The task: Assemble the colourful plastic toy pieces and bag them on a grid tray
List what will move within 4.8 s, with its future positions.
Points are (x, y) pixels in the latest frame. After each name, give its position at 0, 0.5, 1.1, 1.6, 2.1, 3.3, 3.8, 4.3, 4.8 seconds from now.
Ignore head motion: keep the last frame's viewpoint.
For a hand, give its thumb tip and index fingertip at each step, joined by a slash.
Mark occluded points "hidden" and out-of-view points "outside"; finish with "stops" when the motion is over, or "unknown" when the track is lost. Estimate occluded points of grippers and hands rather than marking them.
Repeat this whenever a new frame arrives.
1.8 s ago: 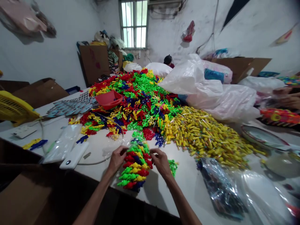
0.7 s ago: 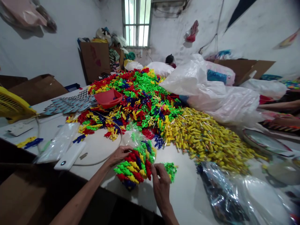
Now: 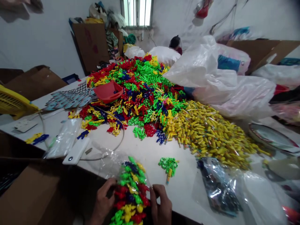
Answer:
clear bag of colourful toys on a grid tray: (131, 193) (130, 192) (134, 191) (133, 188) (141, 183) (154, 219) (149, 224) (155, 209) (174, 161)
left hand: (116, 186)/(118, 185) (111, 166)/(116, 150) (122, 163)/(128, 154) (126, 172)/(130, 164) (133, 179)/(134, 172) (133, 219)/(141, 217) outside (132, 217)/outside (173, 114)/(164, 122)
right hand: (152, 188)/(151, 187) (146, 181)/(145, 177) (151, 189)/(153, 196) (150, 187)/(153, 196) unknown

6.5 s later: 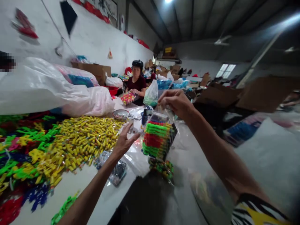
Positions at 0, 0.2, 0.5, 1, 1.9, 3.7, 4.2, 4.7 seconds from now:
clear bag of colourful toys on a grid tray: (158, 137) (160, 160) (148, 164) (109, 154) (75, 187) hidden (182, 171) (181, 174)
left hand: (139, 133)/(135, 122) (168, 139)/(165, 126) (154, 132)/(152, 144) (106, 117)/(106, 131) (108, 175)/(111, 177) (139, 177)/(149, 169) unknown
right hand: (161, 101)/(160, 102) (160, 112)/(159, 113) (157, 116)/(155, 115) (136, 129)/(140, 133) (102, 187)/(108, 179) unknown

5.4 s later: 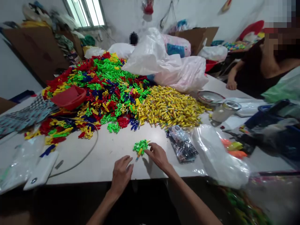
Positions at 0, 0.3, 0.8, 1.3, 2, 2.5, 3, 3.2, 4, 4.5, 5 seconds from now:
green toy pieces with a yellow peg: (141, 148) (138, 146) (140, 141) (124, 139) (104, 139) stops
green toy pieces: hidden hidden hidden hidden (137, 139) (125, 142) (119, 162) (113, 163) (115, 163) (115, 164) (112, 156)
small yellow pegs: hidden hidden hidden hidden hidden hidden hidden (129, 142) (121, 160) (122, 162) (118, 155)
left hand: (131, 164)/(133, 158) (139, 156)/(140, 149) (136, 144)/(138, 135) (113, 140)/(113, 138) (140, 144)/(139, 145) (125, 144)/(122, 149) (122, 156)/(123, 161) (121, 158)/(122, 160) (122, 160)/(124, 158) (122, 160)/(125, 157) (116, 155)/(119, 154)
right hand: (147, 150)/(148, 146) (143, 150)/(146, 140) (149, 144)/(148, 145) (140, 144)/(138, 143) (146, 118)/(148, 113) (144, 130)/(143, 122) (139, 142)/(136, 142) (133, 144)/(132, 146) (125, 157)/(126, 160) (126, 160)/(127, 161) (127, 146)/(129, 145)

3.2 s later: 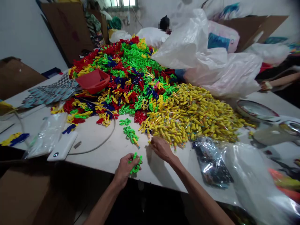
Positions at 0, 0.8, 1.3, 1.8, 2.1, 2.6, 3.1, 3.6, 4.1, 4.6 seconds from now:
green toy pieces: (135, 164) (140, 167) (140, 168) (132, 154) (124, 150) stops
red toy pieces: hidden (140, 118) (140, 118) (140, 118) (140, 118) (137, 123) (140, 150) (144, 164) (141, 165) (120, 141)
small yellow pegs: (150, 141) (144, 163) (144, 165) (137, 153) (133, 150) stops
small yellow pegs: hidden hidden hidden hidden hidden (153, 137) (150, 141) (148, 162) (147, 164) hidden
left hand: (140, 157)/(139, 159) (142, 161)/(143, 158) (142, 161)/(144, 158) (133, 152)/(136, 151) (137, 119)/(137, 120) (140, 122)/(140, 120) (147, 150)/(145, 151) (148, 170)/(146, 172) (147, 169)/(143, 173) (129, 139)/(124, 140)
right hand: (152, 145)/(151, 146) (147, 159)/(146, 162) (147, 163)/(147, 164) (145, 144)/(148, 144) (151, 135)/(150, 133) (151, 139)/(153, 142) (152, 144)/(150, 143) (151, 161)/(149, 163) (148, 163)/(146, 151) (155, 146)/(154, 142)

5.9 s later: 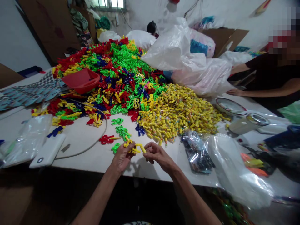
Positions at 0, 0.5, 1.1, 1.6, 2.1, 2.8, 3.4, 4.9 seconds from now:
yellow toy pieces: (131, 148) (135, 150) (124, 149) (118, 139) stops
dark blue toy pieces: (140, 130) (140, 130) (140, 130) (142, 130) (141, 133) (138, 149) (132, 151) (118, 145)
green toy pieces: (117, 121) (117, 121) (117, 121) (117, 121) (117, 121) (117, 121) (117, 121) (133, 147)
small yellow pegs: (142, 149) (140, 150) (132, 150) hidden hidden hidden hidden hidden
small yellow pegs: hidden hidden hidden hidden hidden (145, 147) (140, 151) hidden
left hand: (135, 143)/(133, 143) (135, 146)/(135, 146) (128, 146)/(126, 148) (142, 130)/(141, 125) (144, 135)/(143, 134) (142, 148)/(141, 147) (136, 150)/(135, 151) (135, 144)/(133, 144)
right hand: (144, 154)/(144, 150) (144, 149)/(141, 151) (134, 149)/(136, 151) (149, 133)/(148, 131) (153, 138)/(153, 140) (148, 143)/(150, 139) (139, 150)/(141, 145) (143, 143)/(145, 144)

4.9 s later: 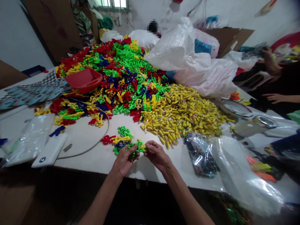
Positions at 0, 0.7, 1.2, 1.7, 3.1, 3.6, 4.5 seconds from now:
green toy pieces: (136, 148) (134, 149) (118, 141) (115, 139) stops
yellow toy pieces: hidden hidden (98, 122) (94, 118) (127, 141) (130, 145) (125, 145)
small yellow pegs: (143, 147) (140, 149) (130, 146) hidden hidden hidden hidden
small yellow pegs: hidden hidden hidden (146, 138) (133, 139) (135, 145) (133, 145)
left hand: (138, 145)/(136, 145) (137, 146)/(135, 146) (120, 136)/(119, 135) (101, 124)/(103, 121) (130, 135)/(130, 135) (131, 141)/(134, 142) (126, 117)/(130, 114)
right hand: (146, 144)/(148, 145) (143, 144)/(145, 148) (137, 146)/(138, 144) (145, 140)/(146, 141) (137, 135)/(134, 139) (136, 142)/(134, 144) (149, 134)/(147, 133)

